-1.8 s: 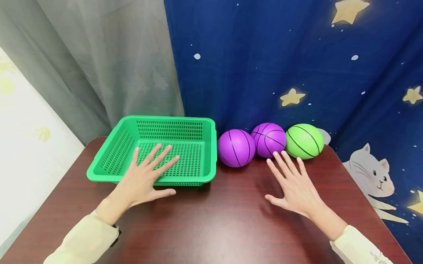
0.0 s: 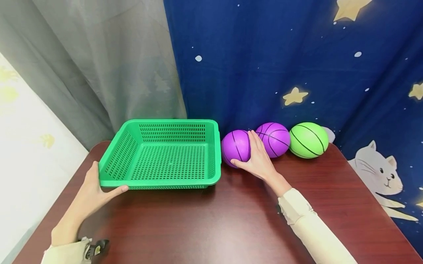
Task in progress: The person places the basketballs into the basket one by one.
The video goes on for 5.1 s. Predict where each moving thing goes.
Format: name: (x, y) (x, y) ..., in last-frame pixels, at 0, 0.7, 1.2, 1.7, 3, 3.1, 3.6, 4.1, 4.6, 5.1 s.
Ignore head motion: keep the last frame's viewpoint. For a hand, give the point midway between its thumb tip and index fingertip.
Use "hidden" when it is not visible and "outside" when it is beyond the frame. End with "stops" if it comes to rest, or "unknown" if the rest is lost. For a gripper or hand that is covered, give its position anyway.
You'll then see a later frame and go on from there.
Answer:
purple basketball: (239, 149) (238, 147) (237, 146) (242, 129) (188, 155) (188, 156) (189, 159) stops
right hand: (237, 146) (235, 147) (236, 145) (243, 128) (188, 151) (187, 152) (188, 156) (184, 158) (193, 149) (238, 134)

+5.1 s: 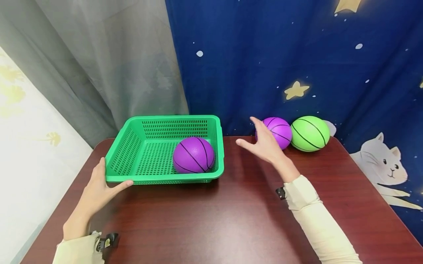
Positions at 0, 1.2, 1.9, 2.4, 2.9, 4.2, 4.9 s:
purple basketball: (275, 133) (272, 135) (271, 134) (271, 134) (272, 135) (239, 117) (181, 113)
right hand: (240, 129) (270, 130) (268, 131) (268, 131) (268, 131) (237, 112) (182, 109)

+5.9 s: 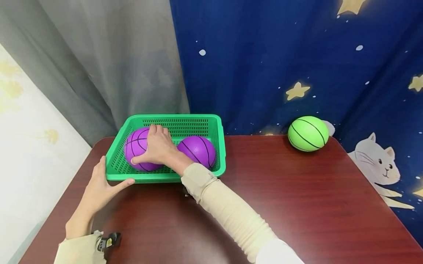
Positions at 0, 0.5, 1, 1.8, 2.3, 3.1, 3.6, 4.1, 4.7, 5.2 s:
right hand: (137, 142) (138, 151) (136, 146) (227, 115) (298, 117) (310, 128) (307, 130) stops

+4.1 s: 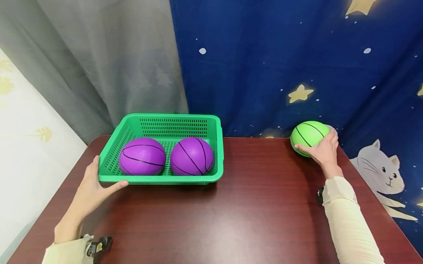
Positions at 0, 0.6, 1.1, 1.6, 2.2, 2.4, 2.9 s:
green basketball: (310, 139) (307, 138) (308, 139) (307, 135) (286, 119) (273, 114) (242, 110)
right hand: (311, 135) (308, 136) (310, 136) (307, 132) (286, 118) (273, 113) (242, 109)

